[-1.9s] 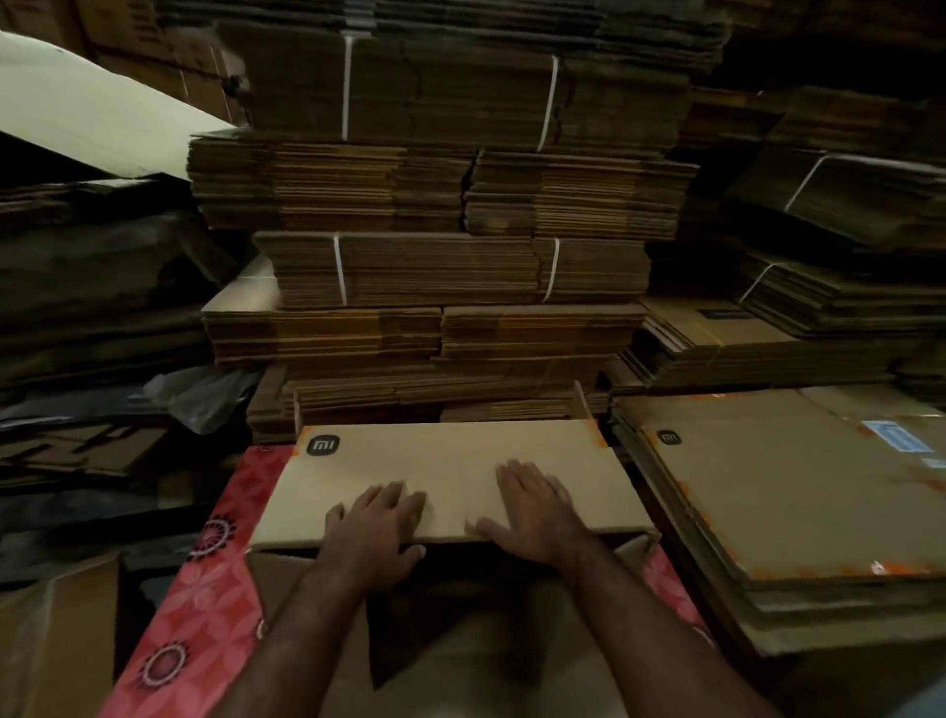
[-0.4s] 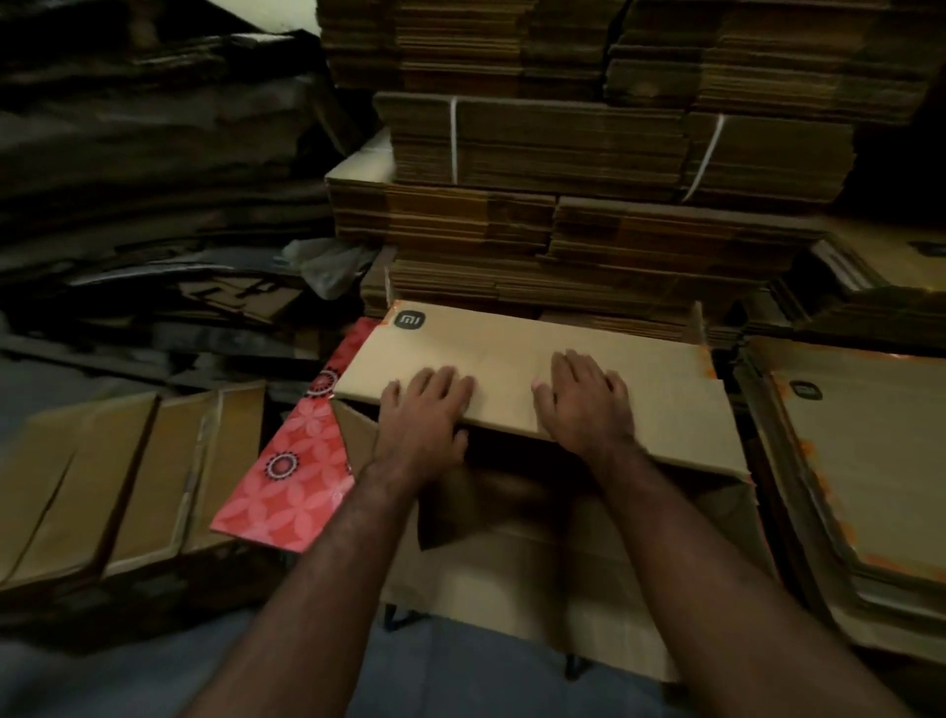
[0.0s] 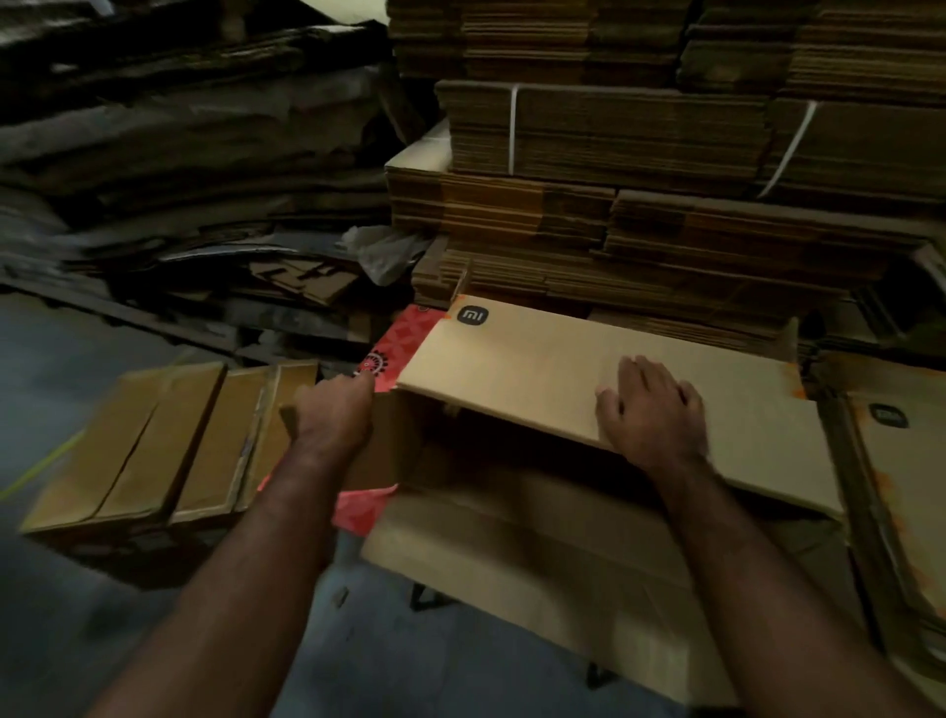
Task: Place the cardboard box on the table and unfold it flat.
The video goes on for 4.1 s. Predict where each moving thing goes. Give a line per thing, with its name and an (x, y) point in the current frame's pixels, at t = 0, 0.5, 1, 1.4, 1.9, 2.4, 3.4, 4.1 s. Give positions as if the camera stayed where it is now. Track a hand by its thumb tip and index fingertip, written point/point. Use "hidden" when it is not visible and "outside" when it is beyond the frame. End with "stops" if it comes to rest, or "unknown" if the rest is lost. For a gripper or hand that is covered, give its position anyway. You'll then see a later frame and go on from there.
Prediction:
Mi cardboard box with orange tape: (591, 466) (484, 421) (500, 451) (466, 440) (484, 447) (503, 445) (537, 438) (508, 399)
left hand: (361, 414)/(368, 389) (353, 355)/(341, 371) (359, 437)/(352, 438) (306, 412)/(331, 435) (364, 523)/(364, 509) (441, 542)/(453, 502) (366, 477)/(393, 494) (417, 447)/(411, 439)
right hand: (606, 391)/(629, 363) (505, 364)/(532, 334) (452, 480)/(474, 448) (436, 478)/(445, 470) (439, 538)/(456, 518) (578, 584)/(589, 585) (609, 555)/(607, 553) (584, 504)/(595, 502)

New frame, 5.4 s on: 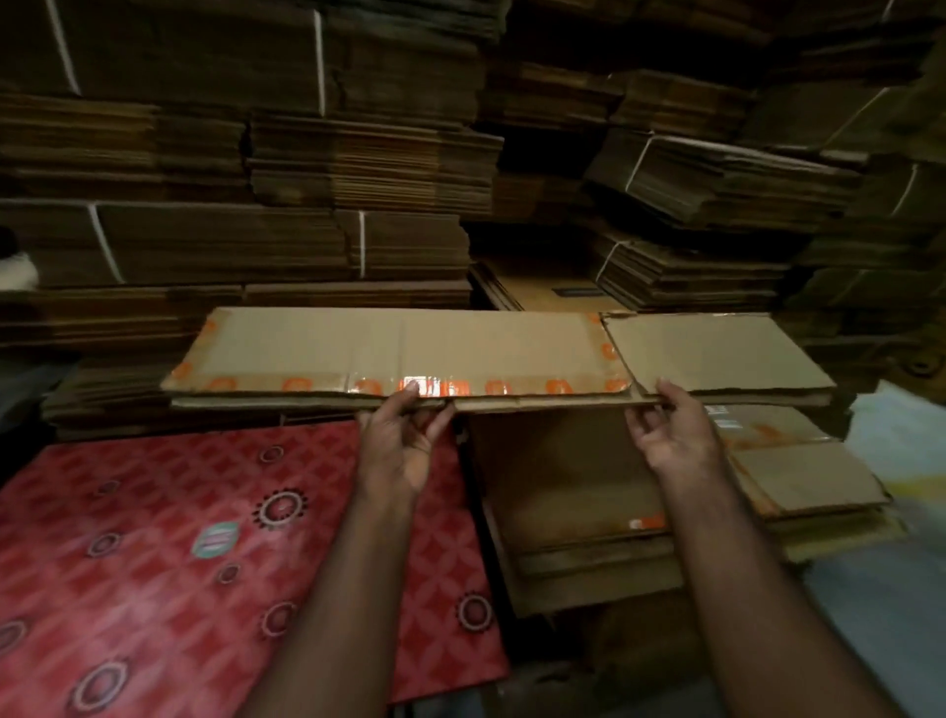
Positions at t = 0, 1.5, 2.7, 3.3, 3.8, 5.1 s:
Mi cardboard box with orange tape: (500, 358) (666, 437) (571, 446) stops
left hand: (423, 387)/(389, 382) (525, 525)/(498, 517) outside outside outside outside
right hand: (646, 383)/(649, 380) (695, 518)/(735, 515) outside outside outside outside

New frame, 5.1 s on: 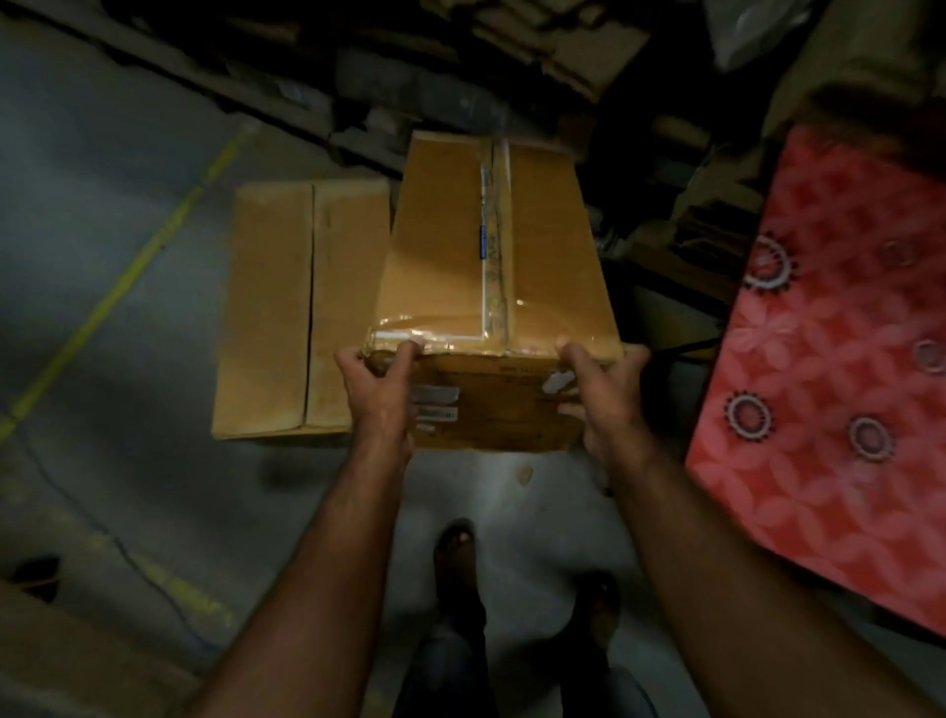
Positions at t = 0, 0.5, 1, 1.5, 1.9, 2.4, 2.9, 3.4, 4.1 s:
brown boAt cardboard box with clear tape: (495, 289) (498, 193) outside outside outside outside outside outside outside
left hand: (418, 337)/(379, 346) (301, 307)/(208, 311) outside unknown
right hand: (561, 337)/(600, 343) (705, 346)/(765, 335) outside unknown

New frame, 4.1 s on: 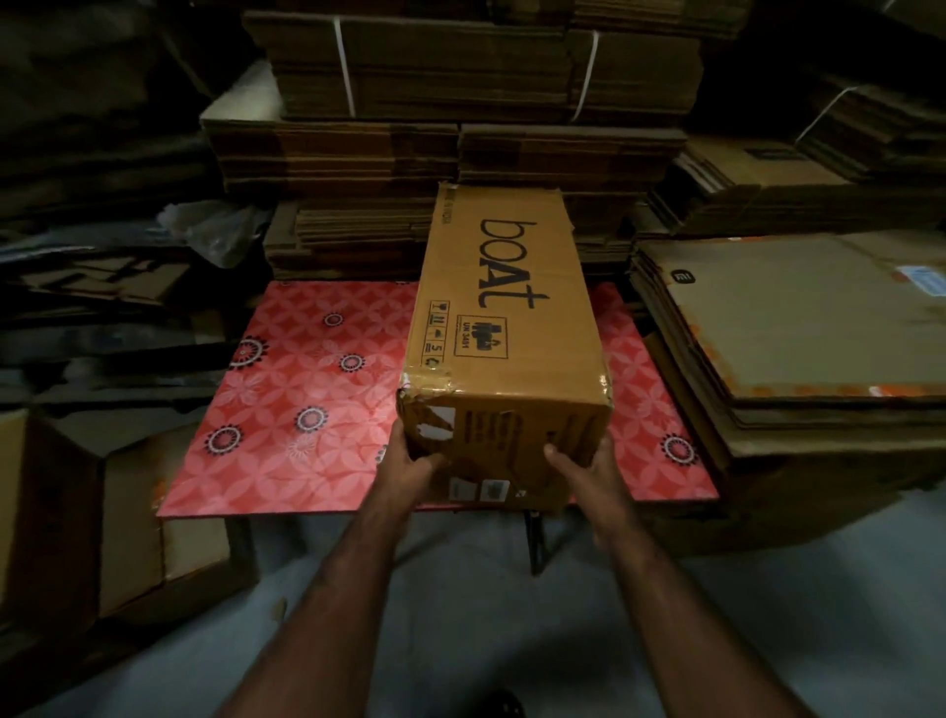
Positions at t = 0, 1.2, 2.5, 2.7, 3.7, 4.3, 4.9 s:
brown boAt cardboard box with clear tape: (506, 338) (461, 341) (460, 342) (455, 335) (449, 342) (474, 334) (482, 343)
left hand: (455, 458)/(428, 411) (464, 495)/(460, 473) (412, 294)/(371, 290) (404, 269)/(372, 277) (421, 326)/(401, 296) (404, 334)/(365, 315) (399, 325)/(357, 314)
right hand: (544, 446)/(580, 407) (445, 435)/(424, 382) (503, 300)/(544, 284) (498, 298)/(518, 289) (456, 330)/(475, 316) (461, 331)/(477, 316) (455, 294)/(458, 286)

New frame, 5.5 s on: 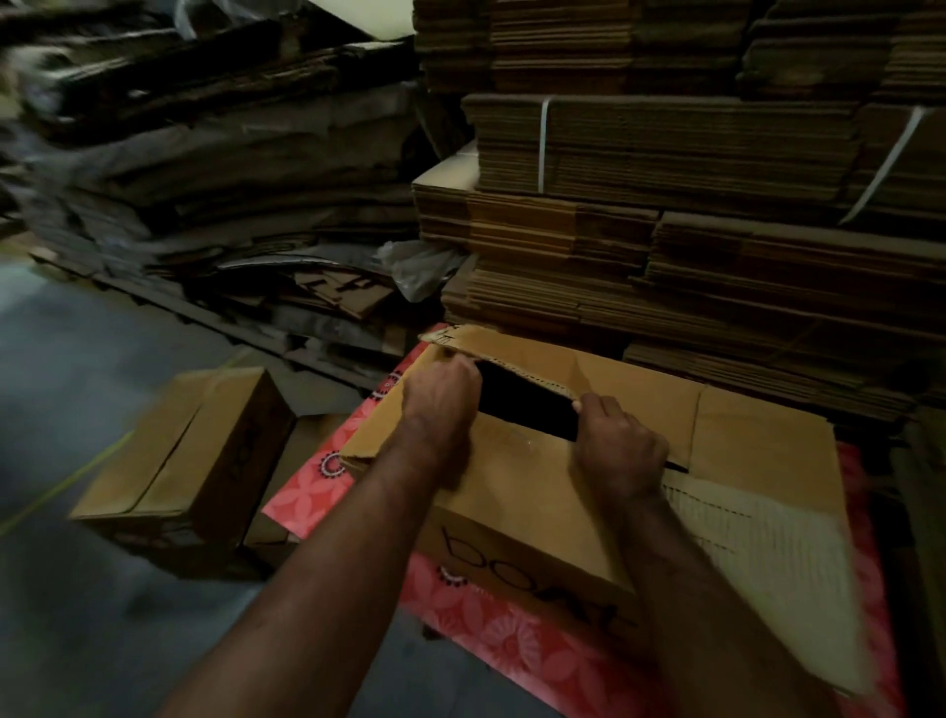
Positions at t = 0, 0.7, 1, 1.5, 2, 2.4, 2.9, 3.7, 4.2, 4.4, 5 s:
brown boAt cardboard box with clear tape: (599, 496) (560, 479) (577, 480) (491, 483) (516, 480) (502, 480) (547, 485) (566, 505) (567, 489) (562, 490) (542, 505)
left hand: (463, 423)/(461, 382) (360, 340)/(342, 306) (410, 363)/(417, 378) (396, 469)/(413, 454) (414, 495)/(427, 467) (519, 498)/(531, 478) (579, 507)/(586, 445) (570, 507)/(585, 428) (572, 475)/(569, 428) (568, 474)/(565, 442) (543, 476)/(538, 479)
right hand: (582, 406)/(587, 406) (577, 443)/(582, 428) (579, 429)/(579, 425) (479, 545)/(513, 506) (466, 529)/(521, 524) (507, 503)/(557, 505) (758, 562)/(860, 529) (592, 489)/(617, 427) (613, 383)/(638, 366) (622, 373)/(635, 370) (518, 574)/(548, 537)

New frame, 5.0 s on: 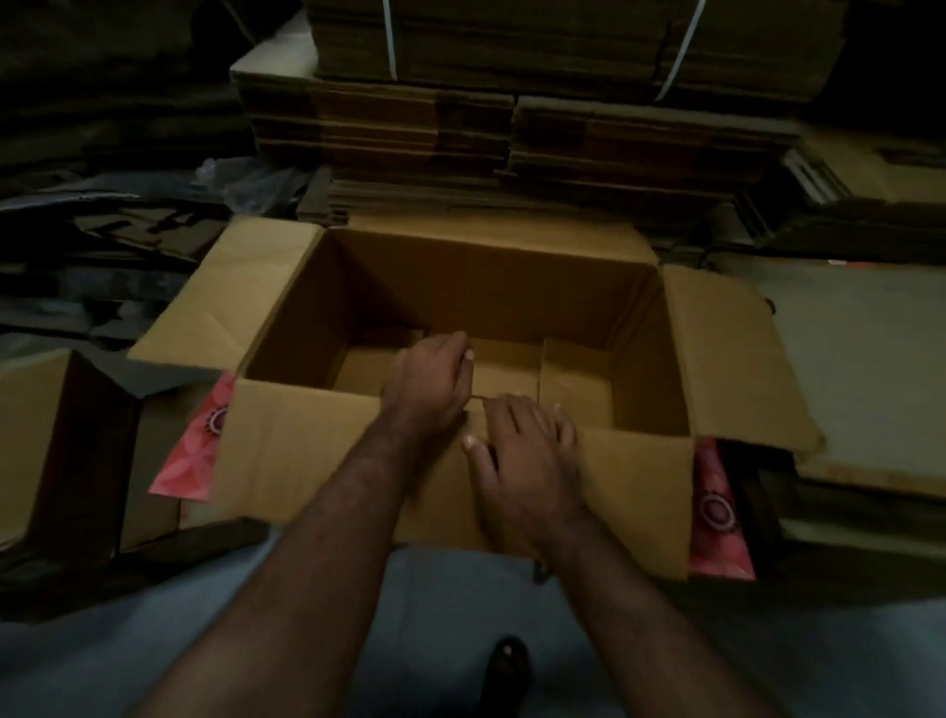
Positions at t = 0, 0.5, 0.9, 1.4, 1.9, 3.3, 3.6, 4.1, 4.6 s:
brown boAt cardboard box with clear tape: (476, 378) (460, 372) (464, 361) (460, 394) (477, 378) (457, 355) (446, 364) (426, 403) (453, 396)
left hand: (470, 353)/(465, 359) (348, 429)/(347, 391) (307, 417)/(272, 376) (303, 294)/(255, 249) (324, 264)/(287, 229) (410, 464)/(400, 340) (405, 465)/(413, 358) (364, 497)/(410, 378) (437, 315)/(435, 249)
right hand: (472, 437)/(485, 405) (538, 446)/(560, 420) (601, 457)/(657, 431) (640, 331)/(708, 303) (617, 313)/(685, 273) (463, 443)/(493, 340) (461, 439)/(494, 332) (497, 525)/(484, 391) (515, 287)/(548, 240)

